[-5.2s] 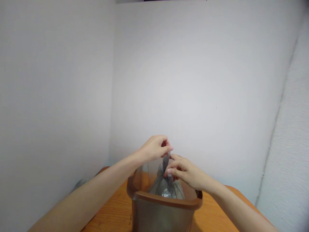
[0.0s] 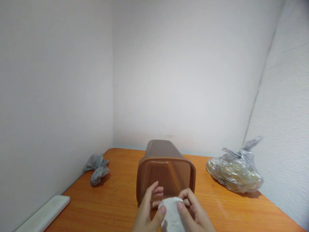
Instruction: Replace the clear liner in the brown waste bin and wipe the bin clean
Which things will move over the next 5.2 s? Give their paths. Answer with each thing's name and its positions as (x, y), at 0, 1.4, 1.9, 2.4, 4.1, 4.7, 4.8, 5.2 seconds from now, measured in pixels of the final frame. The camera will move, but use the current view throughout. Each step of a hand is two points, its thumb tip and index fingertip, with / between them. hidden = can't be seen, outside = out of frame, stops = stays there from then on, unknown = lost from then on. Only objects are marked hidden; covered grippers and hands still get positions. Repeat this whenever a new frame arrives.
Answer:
translucent brown waste bin: (166, 172) (165, 172) (165, 170) (165, 169) (164, 170) (168, 171) (170, 168) (172, 173)
white wiping cloth: (171, 215) hidden (156, 173) (156, 168) (163, 167) (168, 201) (170, 200) (158, 203)
left hand: (162, 206)/(160, 186) (140, 184)/(143, 177) unknown

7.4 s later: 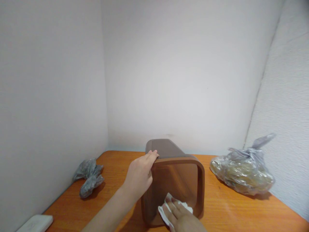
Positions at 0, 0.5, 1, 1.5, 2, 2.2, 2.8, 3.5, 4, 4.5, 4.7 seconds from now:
translucent brown waste bin: (171, 181) (172, 178) (172, 179) (172, 183) (174, 184) (174, 182) (179, 183) (185, 188) (182, 184) stops
white wiping cloth: (173, 208) (168, 174) (165, 173) (168, 211) (183, 211) (182, 209) (161, 209) (163, 210) (165, 177) (171, 197) (174, 208)
left hand: (146, 169)/(159, 155) (145, 171)/(160, 155) (147, 168)/(160, 154) (148, 168)/(159, 154) (157, 166)/(159, 147) (156, 185)/(145, 162) (148, 174)/(151, 171) (157, 173)/(173, 164) (153, 173)/(170, 163) (153, 174)/(168, 162) (152, 175)/(168, 162)
right hand: (170, 224)/(159, 207) (165, 181)/(162, 171) (160, 178)/(156, 173) (166, 231)/(158, 211) (183, 223)/(172, 207) (183, 221)/(173, 207) (160, 222)/(154, 201) (160, 221)/(155, 203) (156, 186)/(155, 175) unknown

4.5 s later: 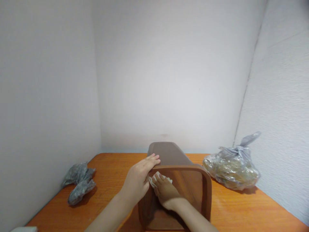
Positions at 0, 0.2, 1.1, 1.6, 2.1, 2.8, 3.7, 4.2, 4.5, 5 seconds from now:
translucent brown waste bin: (174, 185) (173, 186) (172, 184) (173, 187) (172, 186) (167, 186) (168, 179) (168, 183) (168, 184) (167, 180)
white wiping cloth: (164, 197) (167, 209) (168, 177) (183, 218) (180, 216) (148, 208) (150, 194) (151, 188) (167, 208) (163, 170)
left hand: (146, 175)/(161, 163) (144, 177)/(161, 163) (144, 176)/(161, 163) (146, 174)/(161, 162) (145, 200)/(146, 181) (153, 163)/(155, 164) (163, 163)/(165, 160) (160, 161)/(164, 160) (160, 161)/(164, 160) (160, 163)/(165, 158)

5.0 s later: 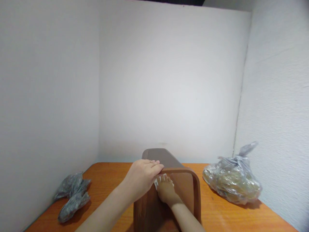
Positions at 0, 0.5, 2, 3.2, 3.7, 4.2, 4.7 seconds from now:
translucent brown waste bin: (167, 192) (166, 194) (156, 201) (170, 217) (160, 202) (154, 171) (158, 170)
white wiping cloth: (163, 181) (160, 209) (191, 204) (169, 164) (192, 172) (181, 192) (187, 158)
left hand: (159, 173)/(165, 168) (158, 172)/(163, 168) (139, 175)/(147, 167) (148, 174)/(149, 175) (136, 167)/(134, 169) (133, 151)/(130, 160) (135, 147)/(137, 157)
right hand: (159, 185)/(157, 178) (159, 204)/(159, 194) (190, 209)/(187, 202) (177, 168)/(173, 162) (196, 182)/(192, 179) (179, 188)/(177, 196) (185, 151)/(184, 166)

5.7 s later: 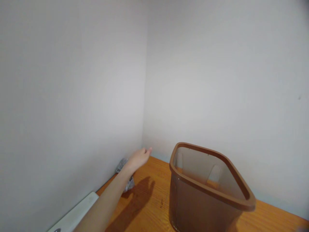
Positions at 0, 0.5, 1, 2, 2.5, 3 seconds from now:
empty clear plastic liner: (124, 172) (133, 162) (198, 151) (228, 135) outside (265, 165)
left hand: (152, 150)/(150, 157) (133, 164)/(134, 164) (182, 169)/(184, 151) (202, 145)/(204, 146) (184, 154)/(190, 157) (215, 140)/(212, 156)

